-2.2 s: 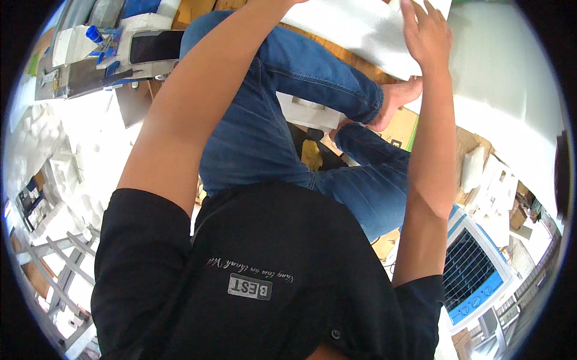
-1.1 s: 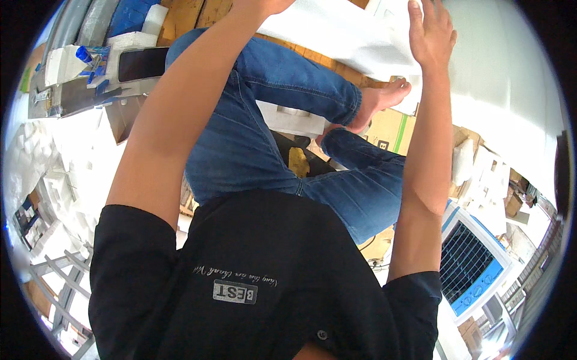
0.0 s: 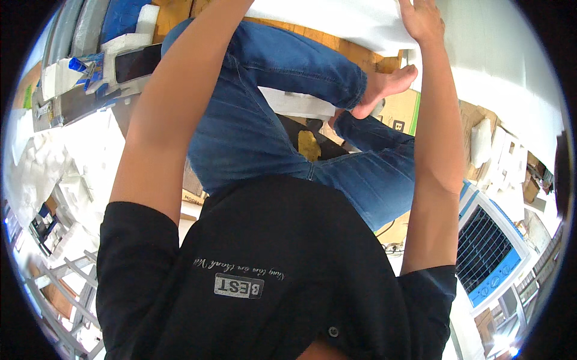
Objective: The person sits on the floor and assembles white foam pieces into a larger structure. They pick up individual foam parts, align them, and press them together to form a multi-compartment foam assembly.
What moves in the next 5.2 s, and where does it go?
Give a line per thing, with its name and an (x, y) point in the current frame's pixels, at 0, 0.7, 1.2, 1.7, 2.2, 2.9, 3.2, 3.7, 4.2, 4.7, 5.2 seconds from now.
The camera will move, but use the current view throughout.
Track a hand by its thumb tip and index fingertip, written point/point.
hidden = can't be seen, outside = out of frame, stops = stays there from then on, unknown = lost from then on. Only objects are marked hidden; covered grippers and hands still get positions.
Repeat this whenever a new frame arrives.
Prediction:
white foam frame assembly with side panels: (338, 13) (336, 11) outside outside outside outside outside (440, 6) (517, 117) (485, 163) (465, 170)
left hand: outside outside outside outside outside (298, 66)/(300, 30) (384, 174)/(390, 59) (253, 58)/(349, 44) (399, 181)/(408, 17) (401, 203)/(417, 73) (413, 205)/(407, 104)
right hand: outside outside outside (429, 9)/(409, 9) outside (472, 94)/(451, 66) (458, 121)/(430, 82) (413, 140)/(407, 96) (481, 235)/(489, 164) (465, 226)/(487, 185) (450, 224)/(484, 186)

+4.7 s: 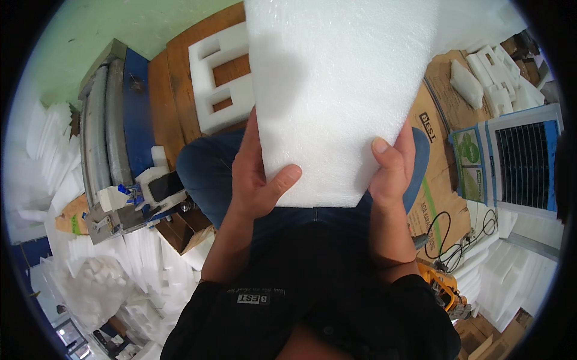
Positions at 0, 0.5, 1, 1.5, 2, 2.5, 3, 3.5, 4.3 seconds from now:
white foam frame assembly with side panels: (334, 94) (321, 113) (323, 118) (251, 107) (223, 103) (288, 84) (335, 66) (348, 32) (348, 47)
left hand: (295, 166)/(260, 104) (279, 158)/(273, 120) (288, 154)/(276, 115) (174, 135)/(201, 101) (192, 155)/(212, 140) (206, 168)/(230, 122) (235, 161)/(263, 114) (191, 154)/(228, 103) (167, 189)/(190, 126)
right hand: (374, 139)/(374, 100) (349, 149)/(372, 103) (347, 150)/(369, 110) (417, 104)/(385, 97) (362, 121)/(356, 97) (399, 148)/(424, 112) (397, 136)/(427, 112) (452, 158)/(449, 121) (470, 179)/(479, 135)

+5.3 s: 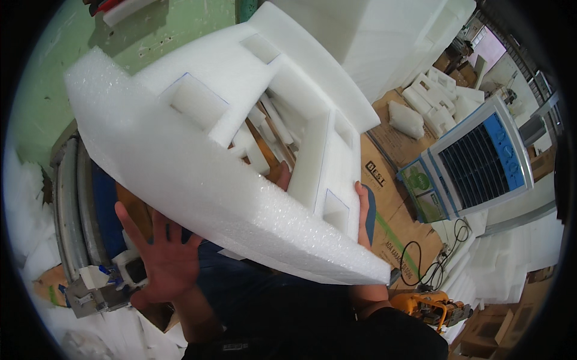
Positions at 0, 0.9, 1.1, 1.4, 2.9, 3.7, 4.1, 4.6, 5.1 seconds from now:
white foam frame assembly with side panels: (257, 148) (246, 164) (233, 176) (197, 198) (153, 230) (153, 216) (161, 226) (162, 231) (166, 230)
left hand: (130, 306)/(124, 205) (128, 291)/(122, 210) (131, 265)/(132, 206) (197, 205)/(207, 191) (200, 192)/(217, 185) (195, 187)/(215, 179) (202, 190)/(223, 183) (207, 193)/(229, 186) (202, 190)/(225, 182)
right hand: (356, 184)/(335, 178) (347, 187)/(325, 183) (325, 180)/(303, 183) (283, 191)/(264, 194) (233, 189)/(248, 183) (235, 188)/(250, 178) (240, 203)/(253, 181) (239, 204)/(251, 182) (246, 205)/(258, 177)

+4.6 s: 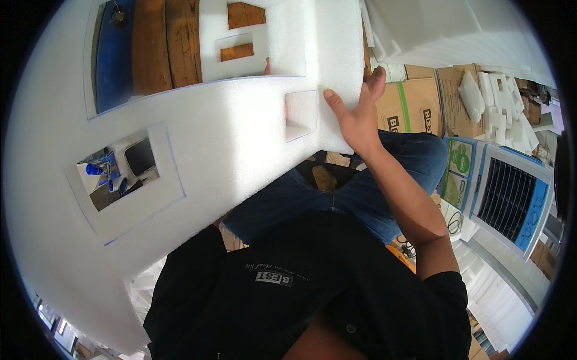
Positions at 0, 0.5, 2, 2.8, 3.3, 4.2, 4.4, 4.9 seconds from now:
white foam frame assembly with side panels: (194, 99) (201, 100) (226, 116) (212, 76) (236, 2) (254, 12) stops
left hand: (289, 64)/(316, 66) (282, 57)/(315, 59) (313, 65)/(328, 65) (302, 56)/(324, 51) outside (217, 192)/(227, 192) (211, 210)/(211, 210) (198, 230)/(195, 233)
right hand: (326, 94)/(348, 75) (338, 101)/(362, 74) (351, 69)/(364, 64) (361, 60)/(362, 52) (351, 131)/(328, 96) (353, 42)/(351, 47) (373, 46)/(377, 51) (432, 74)/(443, 75)

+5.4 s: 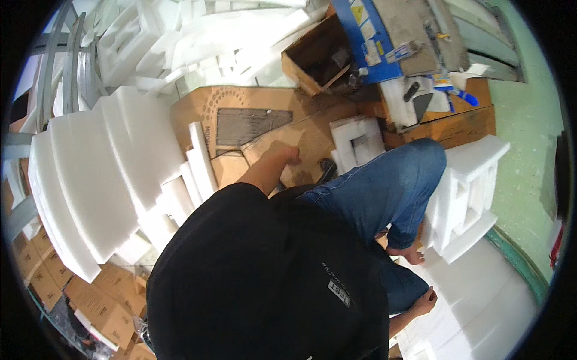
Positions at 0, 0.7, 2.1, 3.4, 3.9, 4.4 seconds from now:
white foam strip: (192, 184) (192, 184) (192, 184) (215, 171) (229, 163) (215, 161)
white foam strip: hidden hidden hidden (236, 178) (248, 170) (224, 158)
left hand: (294, 161)/(291, 156) (314, 159)/(310, 152) (246, 173)/(239, 171) (211, 158)/(213, 159) (231, 152)/(226, 153) (219, 149)/(209, 152)
right hand: (431, 287)/(430, 292) (427, 283)/(430, 284) (447, 155)/(455, 151) (451, 147)/(460, 141) (451, 152)/(460, 146) (455, 159)/(464, 153)

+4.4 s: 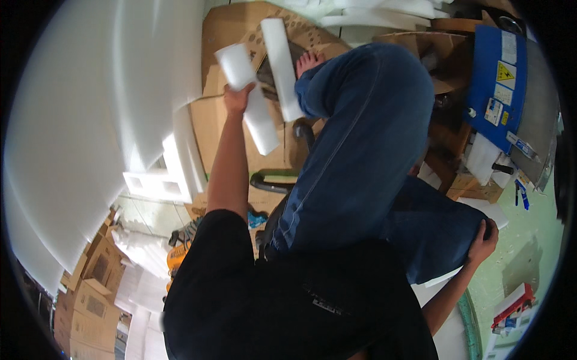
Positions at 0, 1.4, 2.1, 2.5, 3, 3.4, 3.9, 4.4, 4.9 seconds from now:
white foam strip: (248, 99) outside hidden (499, 290) (465, 261) (459, 265) (459, 265) hidden hidden
white foam strip: (255, 97) outside (489, 262) (468, 295) (419, 307) (435, 293) (515, 239) (540, 193) hidden
left hand: (256, 85)/(238, 82) outside unknown
right hand: (484, 223)/(490, 221) (471, 244)/(475, 243) (440, 297)/(461, 293) (415, 302)/(435, 305) (396, 309)/(398, 305) (411, 303)/(415, 295) (486, 263)/(502, 261) (520, 219)/(535, 213) unknown

